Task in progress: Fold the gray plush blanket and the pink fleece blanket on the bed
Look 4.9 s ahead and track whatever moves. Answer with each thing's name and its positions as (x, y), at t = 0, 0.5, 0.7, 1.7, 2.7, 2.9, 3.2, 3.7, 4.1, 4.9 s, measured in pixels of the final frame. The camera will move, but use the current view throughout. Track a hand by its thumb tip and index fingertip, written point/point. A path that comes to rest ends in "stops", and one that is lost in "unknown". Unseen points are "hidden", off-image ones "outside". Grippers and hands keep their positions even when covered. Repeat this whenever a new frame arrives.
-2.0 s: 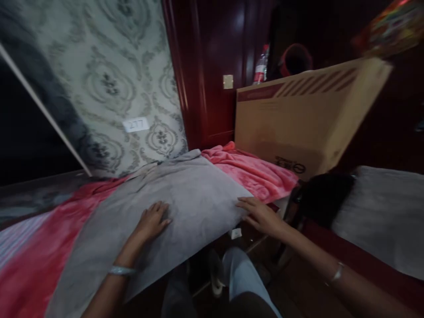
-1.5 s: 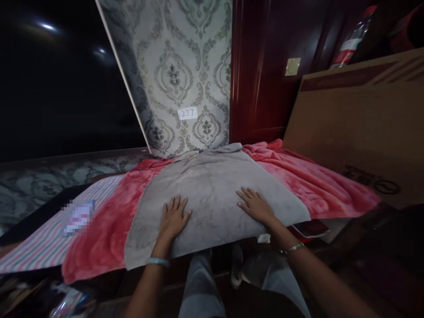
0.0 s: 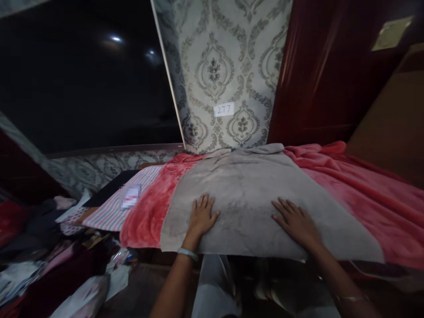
gray plush blanket: (245, 196) (245, 196) (245, 196) (246, 188) (246, 190) (243, 187) (241, 188) (241, 187) stops
left hand: (217, 212)/(213, 198) (216, 211)/(213, 198) (215, 212)/(213, 198) (204, 161)/(200, 162) (190, 155)/(187, 155) (208, 153)/(208, 153) (215, 158)/(216, 155) (215, 153)/(215, 149) (232, 152)/(232, 149) (245, 159)/(247, 156)
right hand: (273, 215)/(271, 203) (274, 214)/(272, 202) (259, 201)/(255, 194) (231, 186)/(227, 180) stops

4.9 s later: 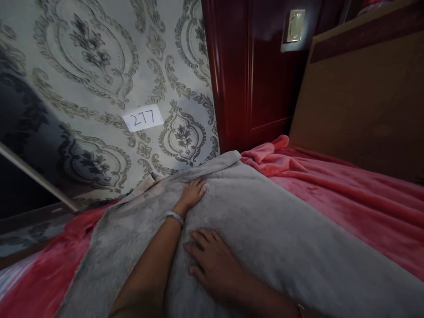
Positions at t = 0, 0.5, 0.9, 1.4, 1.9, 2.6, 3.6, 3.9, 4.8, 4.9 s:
gray plush blanket: (209, 243) (209, 247) (209, 247) (197, 237) (200, 235) (207, 239) stops
left hand: (204, 187)/(205, 181) (189, 210)/(188, 198) (191, 226)/(186, 210) (195, 229)/(191, 209) (196, 233)/(193, 210) (181, 224)/(177, 210) unknown
right hand: (188, 270)/(182, 247) (187, 269)/(183, 249) (196, 261)/(185, 248) (241, 164)/(239, 159) (241, 158)/(241, 156) (199, 197)/(191, 192) (281, 225)/(275, 209) outside/(224, 276) (351, 291)/(328, 253) (350, 289)/(327, 253)

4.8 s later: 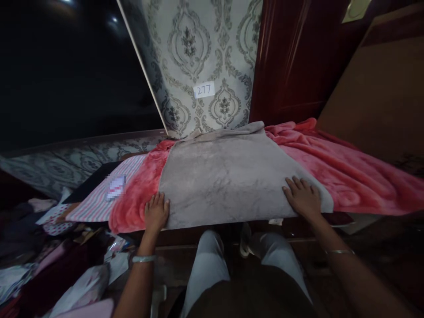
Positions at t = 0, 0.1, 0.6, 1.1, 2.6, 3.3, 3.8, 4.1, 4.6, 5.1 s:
left hand: (166, 202)/(163, 194) (167, 199)/(163, 193) (180, 192)/(175, 188) (176, 187)/(179, 188) unknown
right hand: (283, 186)/(285, 179) (283, 186)/(285, 178) (283, 186)/(284, 178) (283, 188)/(285, 180) (264, 181)/(267, 172) (319, 183)/(318, 177) (279, 175)/(278, 165) (224, 173)/(224, 163) (286, 168)/(290, 160) (295, 173)/(297, 167)

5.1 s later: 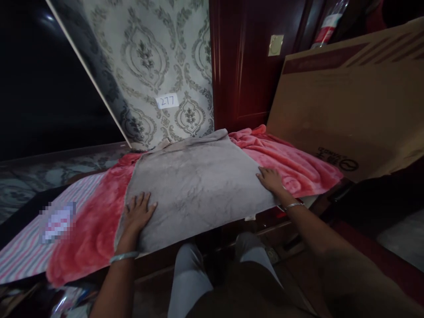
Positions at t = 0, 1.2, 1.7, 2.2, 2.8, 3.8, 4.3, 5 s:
gray plush blanket: (195, 185) (197, 188) (195, 192) (198, 195) (198, 195) (205, 202) (202, 192) (200, 191)
left hand: (153, 205)/(147, 195) (98, 223)/(102, 215) (111, 234)/(111, 232) (128, 195)/(127, 203) (123, 201)/(124, 208) (116, 225)/(115, 230) (169, 193)/(169, 185) (157, 171)/(156, 167)
right hand: (258, 173)/(259, 168) (285, 167)/(282, 159) (283, 191)/(279, 184) (255, 168)/(257, 164) (257, 168)/(258, 171) (279, 181)/(278, 183) (232, 184)/(229, 179) (232, 183)/(230, 179)

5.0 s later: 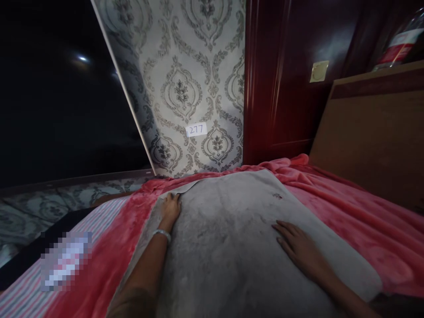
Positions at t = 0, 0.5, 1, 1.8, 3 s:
gray plush blanket: (229, 237) (228, 233) (227, 230) (224, 213) (223, 213)
right hand: (277, 237)/(271, 227) (278, 238)/(272, 227) (277, 239)/(272, 228) (247, 180)/(247, 174) (260, 168)/(260, 167)

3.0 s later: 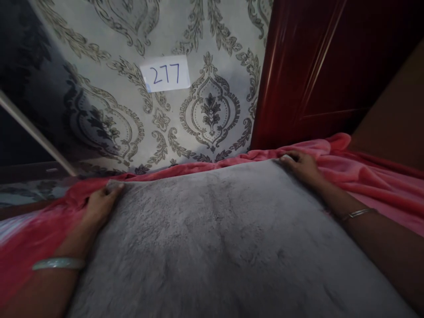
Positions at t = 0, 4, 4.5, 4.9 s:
gray plush blanket: (219, 246) (237, 301) stops
right hand: (281, 157)/(279, 154) (282, 254)/(270, 220) (297, 261)/(282, 229) outside

